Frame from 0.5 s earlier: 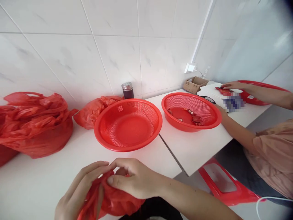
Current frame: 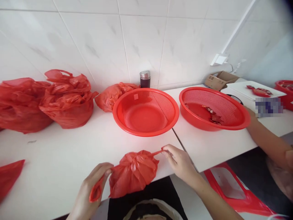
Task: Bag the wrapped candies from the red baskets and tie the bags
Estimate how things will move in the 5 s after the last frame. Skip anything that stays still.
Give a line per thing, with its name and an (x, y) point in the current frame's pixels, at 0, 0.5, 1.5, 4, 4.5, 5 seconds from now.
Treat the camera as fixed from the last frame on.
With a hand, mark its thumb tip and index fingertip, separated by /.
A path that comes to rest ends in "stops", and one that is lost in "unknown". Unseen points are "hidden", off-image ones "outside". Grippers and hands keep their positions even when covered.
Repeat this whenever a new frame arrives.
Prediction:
filled red plastic bag: (134, 173) (133, 169) (138, 162) hidden hidden hidden
red plastic colander basket: (146, 112) (146, 112) (146, 112) (173, 100) (189, 94) (210, 87)
red plastic colander basket: (213, 109) (213, 109) (213, 109) (246, 103) (202, 117) (167, 129)
handful of wrapped candies: (215, 118) (215, 118) (215, 118) hidden hidden (181, 130)
left hand: (109, 170)/(113, 170) (118, 156)/(121, 159) (118, 158)/(120, 159) (154, 127)/(144, 118) unknown
right hand: (165, 150)/(163, 153) (144, 150)/(143, 150) (166, 143)/(166, 146) (283, 141)/(286, 138) unknown

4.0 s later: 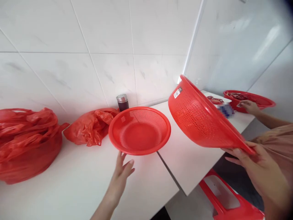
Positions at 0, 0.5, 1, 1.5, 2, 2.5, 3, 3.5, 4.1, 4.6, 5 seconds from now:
red plastic colander basket: (140, 131) (163, 119) (183, 108) stops
red plastic colander basket: (205, 117) (175, 136) (146, 154) (152, 131) stops
thin red plastic bag: hidden hidden (99, 121) (95, 167) outside outside (98, 218) outside (119, 215) (139, 218) (133, 203)
handful of wrapped candies: hidden hidden (161, 152) (162, 139) (162, 139) (162, 139) (162, 139) (162, 139) (162, 139) (163, 138) (158, 136)

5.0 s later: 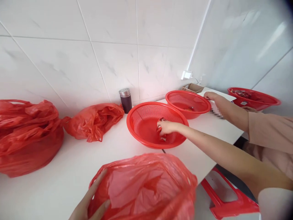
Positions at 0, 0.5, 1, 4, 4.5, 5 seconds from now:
thin red plastic bag: (141, 197) (135, 183) (137, 168) (147, 144) hidden hidden
handful of wrapped candies: (163, 132) (136, 178) (132, 163) (136, 146) hidden hidden
right hand: (160, 132)/(159, 127) (137, 186)/(131, 174) (129, 169)/(123, 154) outside outside outside

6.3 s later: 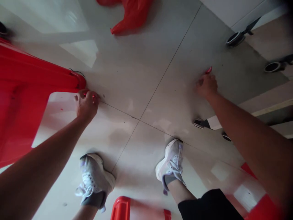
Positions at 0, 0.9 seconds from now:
red and gold wrapped candy: (92, 97) (116, 134)
small red wrapped candy: (208, 71) (198, 80)
left hand: (101, 99)/(100, 95) (119, 132)/(119, 130)
right hand: (196, 83)/(200, 78) (193, 87)/(194, 81)

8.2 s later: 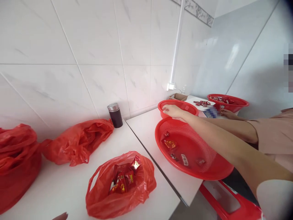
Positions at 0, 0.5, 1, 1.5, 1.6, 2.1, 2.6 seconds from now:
red plastic colander basket: (179, 109) (176, 110) (160, 107) (141, 88) (123, 83) hidden (100, 154)
thin red plastic bag: (121, 185) (124, 189) (106, 196) (111, 189) (111, 187) (113, 203) (104, 200)
handful of wrapped candies: (123, 180) (123, 183) (111, 194) (111, 190) (110, 188) hidden hidden
right hand: (164, 111)/(163, 111) (163, 116)/(165, 114) (156, 109)/(155, 107) (159, 97)/(154, 91) (160, 103)/(153, 93) (136, 219)/(137, 200) (163, 157)/(155, 145)

